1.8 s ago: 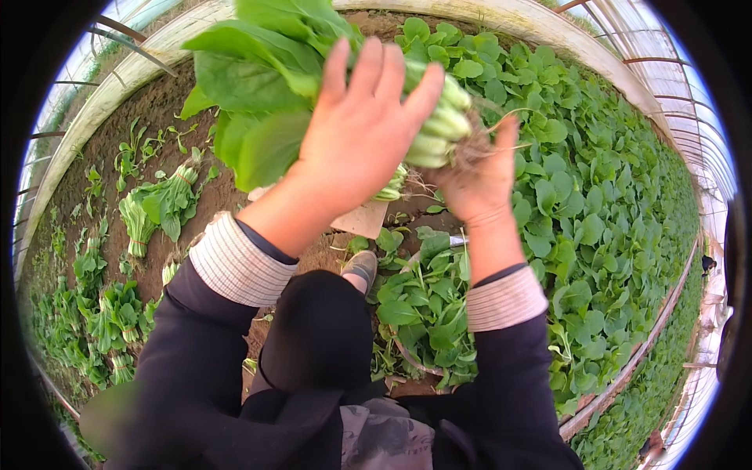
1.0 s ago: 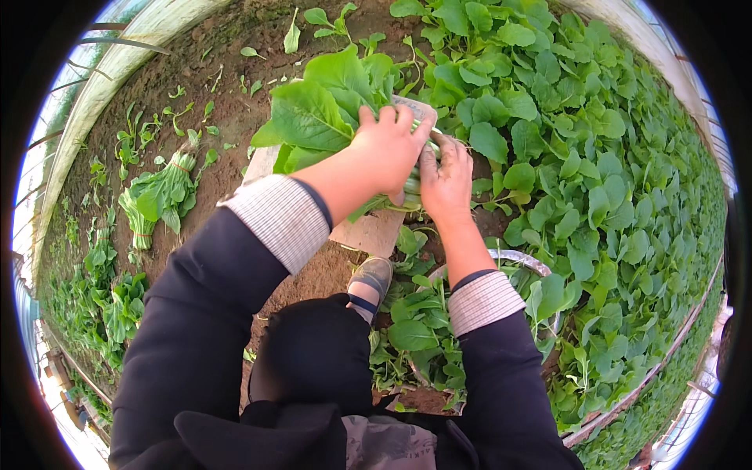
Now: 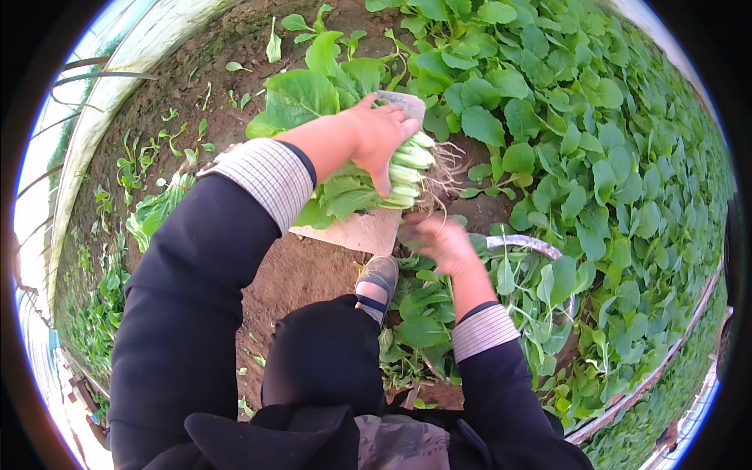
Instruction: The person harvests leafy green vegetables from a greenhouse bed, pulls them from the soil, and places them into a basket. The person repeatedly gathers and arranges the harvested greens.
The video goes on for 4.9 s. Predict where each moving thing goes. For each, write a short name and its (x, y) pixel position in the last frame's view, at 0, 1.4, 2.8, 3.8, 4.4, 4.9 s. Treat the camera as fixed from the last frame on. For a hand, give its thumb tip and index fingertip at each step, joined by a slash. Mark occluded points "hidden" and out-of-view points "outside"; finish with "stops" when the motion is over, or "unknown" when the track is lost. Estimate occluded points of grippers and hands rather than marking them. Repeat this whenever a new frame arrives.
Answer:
large bunch of bok choy: (341, 147) (375, 218) (384, 212) (365, 199) (377, 210) (371, 215)
left hand: (378, 190)/(414, 124) (430, 273)/(456, 195) (407, 254)/(440, 178) (393, 244)/(422, 173) (426, 265)/(451, 189) (425, 272)/(451, 204)
right hand: (420, 216)/(409, 212) (509, 239)/(523, 223) (547, 400)/(539, 403) (494, 385)/(494, 389) (582, 284)/(587, 287) (467, 207)/(466, 211)

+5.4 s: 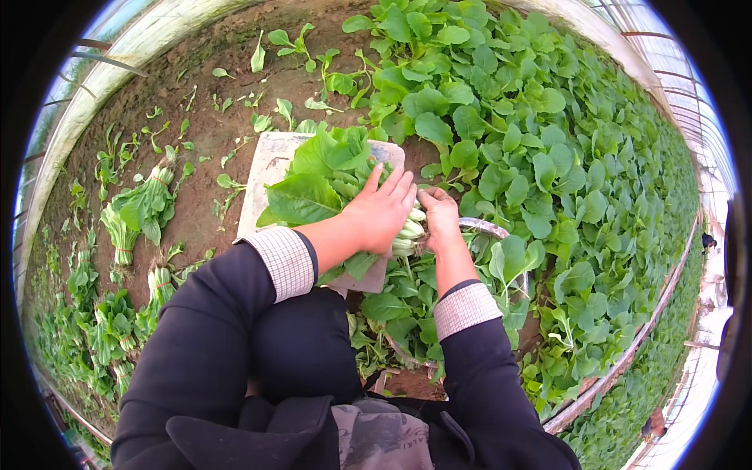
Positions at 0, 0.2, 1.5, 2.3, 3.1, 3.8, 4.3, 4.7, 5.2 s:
large bunch of bok choy: (337, 197) (338, 196) (329, 186) (339, 189) (365, 194) (365, 206) (329, 208) (317, 205) (320, 200)
red rubber band: hidden hidden hidden hidden (426, 218) (424, 239) (416, 234) (412, 236) (430, 233)
left hand: (385, 243)/(411, 184) (383, 250)/(405, 193) (386, 251)/(407, 186) (381, 252)/(403, 191) (378, 252)/(409, 191) (380, 252)/(416, 190) (385, 250)/(419, 187) (388, 248)/(419, 184) (392, 256)/(416, 202)
right hand: (417, 189)/(417, 192) (416, 193)/(415, 196) (409, 179)/(409, 184) (411, 195)/(410, 184) (432, 240)/(441, 212) (424, 234)/(395, 241) (390, 255)/(386, 246) (408, 263)/(415, 245) (444, 175)/(442, 179)

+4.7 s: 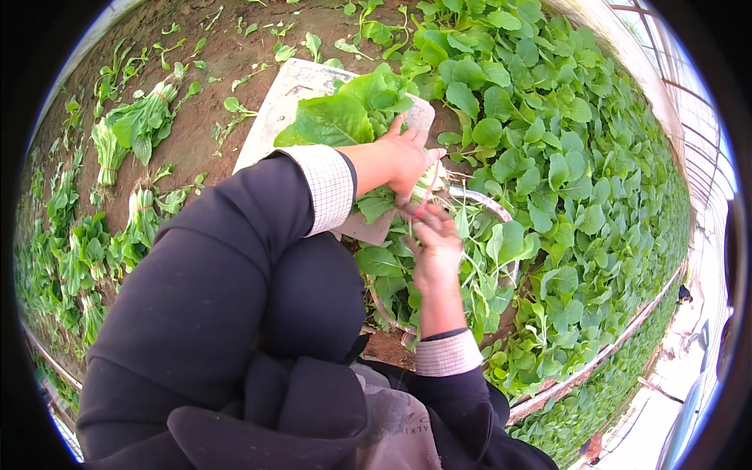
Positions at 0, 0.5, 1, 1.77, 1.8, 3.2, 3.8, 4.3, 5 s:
large bunch of bok choy: (364, 129) (367, 125) (355, 121) (360, 136) (362, 136) (131, 253) (180, 291) (163, 272) hidden
square wooden stool: (329, 141) (329, 141) (329, 141) (329, 141) (329, 141) (329, 141) (329, 141) (341, 134) (377, 95)
left hand: (397, 202)/(441, 147) (400, 211)/(434, 163) (389, 211)/(419, 153) (390, 198)/(410, 155) (390, 199)/(410, 155) (205, 178)/(164, 146) (203, 256)/(173, 248) (286, 180)/(299, 170) (378, 93)/(373, 78)
right hand: (419, 220)/(427, 205) (465, 145)/(461, 148) (446, 125)/(438, 132) (395, 242)/(404, 234) (394, 239)/(402, 232) (406, 276)/(406, 273) (443, 266)/(449, 265) (423, 272)/(450, 259) (469, 200)/(474, 202)

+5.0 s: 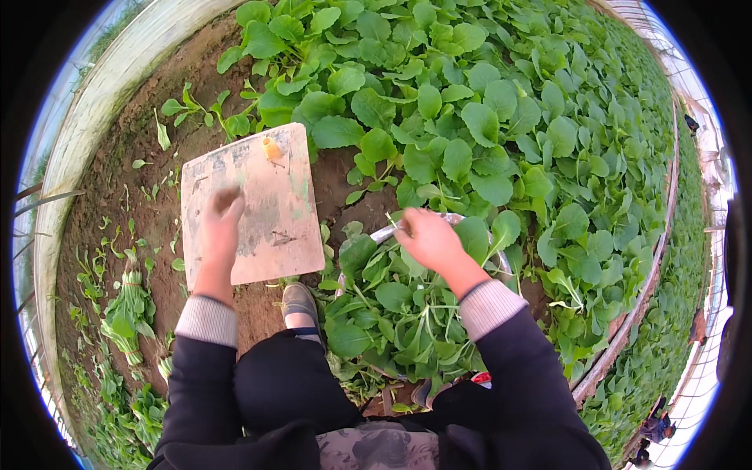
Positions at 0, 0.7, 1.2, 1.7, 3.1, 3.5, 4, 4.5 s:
bok choy plant with root: hidden hidden hidden hidden (493, 215) (529, 292) (513, 361) (498, 342)
left hand: (248, 206)/(239, 193) (286, 210)/(259, 173) (288, 208)/(260, 171) unknown
right hand: (401, 233)/(409, 229) (445, 231)/(442, 224) (453, 222)/(452, 213) (450, 219)/(447, 208) (508, 223)/(509, 211) (535, 287)/(551, 260) (531, 351)/(540, 325) (548, 317)/(557, 305)

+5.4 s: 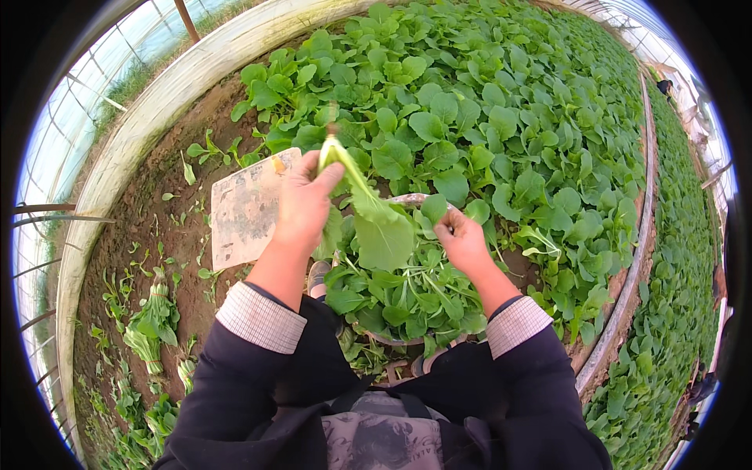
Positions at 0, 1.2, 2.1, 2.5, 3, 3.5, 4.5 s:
bok choy plant with root: (358, 194) (309, 179) (344, 197) (350, 225) (370, 224) (401, 214) (407, 223)
bok choy plant with root: hidden (425, 177) (423, 170) (423, 196) (467, 188) (501, 188) (457, 214)
left hand: (341, 168)/(344, 155) (329, 177)/(326, 175) (365, 203)/(358, 196) (373, 232)/(371, 221) (392, 233)/(385, 222) (416, 224)/(410, 210) (414, 245)/(422, 227)
right hand: (439, 230)/(440, 231) (423, 199)/(427, 197) (429, 177)/(428, 169) (420, 211)/(424, 200) (463, 187)/(467, 181) (484, 198)/(488, 185) (467, 198)/(463, 186)

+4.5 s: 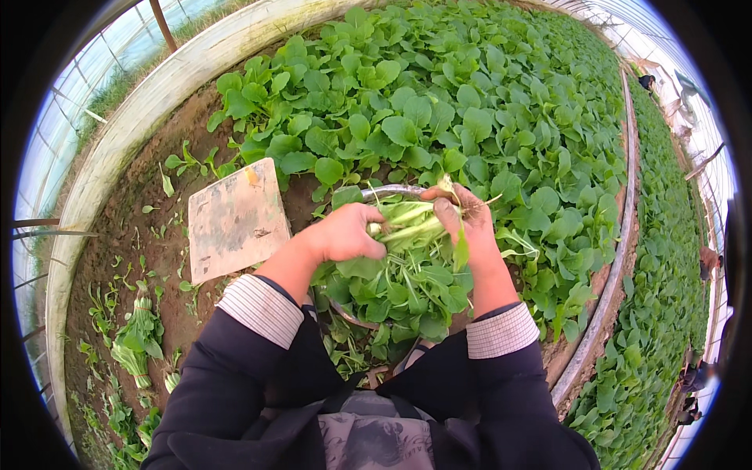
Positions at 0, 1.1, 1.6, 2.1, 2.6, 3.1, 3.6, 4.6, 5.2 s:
bok choy plant with root: (371, 233) (325, 213) (375, 251) (377, 227) (411, 224) (415, 214) (416, 223) (396, 221) (388, 227)
bok choy plant with root: (421, 221) (366, 187) (380, 251) (383, 222) (413, 223) (416, 214) (417, 222) (398, 220) (390, 226)
leafy green plant: hidden hidden hidden hidden hidden hidden hidden (456, 242) (456, 257)
left hand: (379, 254)/(387, 235) (347, 230)/(342, 198) (387, 199)/(387, 186) (377, 196)/(402, 187) (423, 218)/(413, 206) (429, 214)/(408, 195) (430, 229)/(413, 205) (409, 235)/(406, 208) (400, 245)/(402, 209)
right hand: (429, 206)/(426, 193) (397, 200)/(399, 177) (386, 195)/(377, 178) (367, 263)/(374, 213) (443, 278)/(443, 265) (517, 315)/(521, 312) (497, 335)/(502, 336) (453, 253)/(448, 248) (445, 252)/(451, 257)

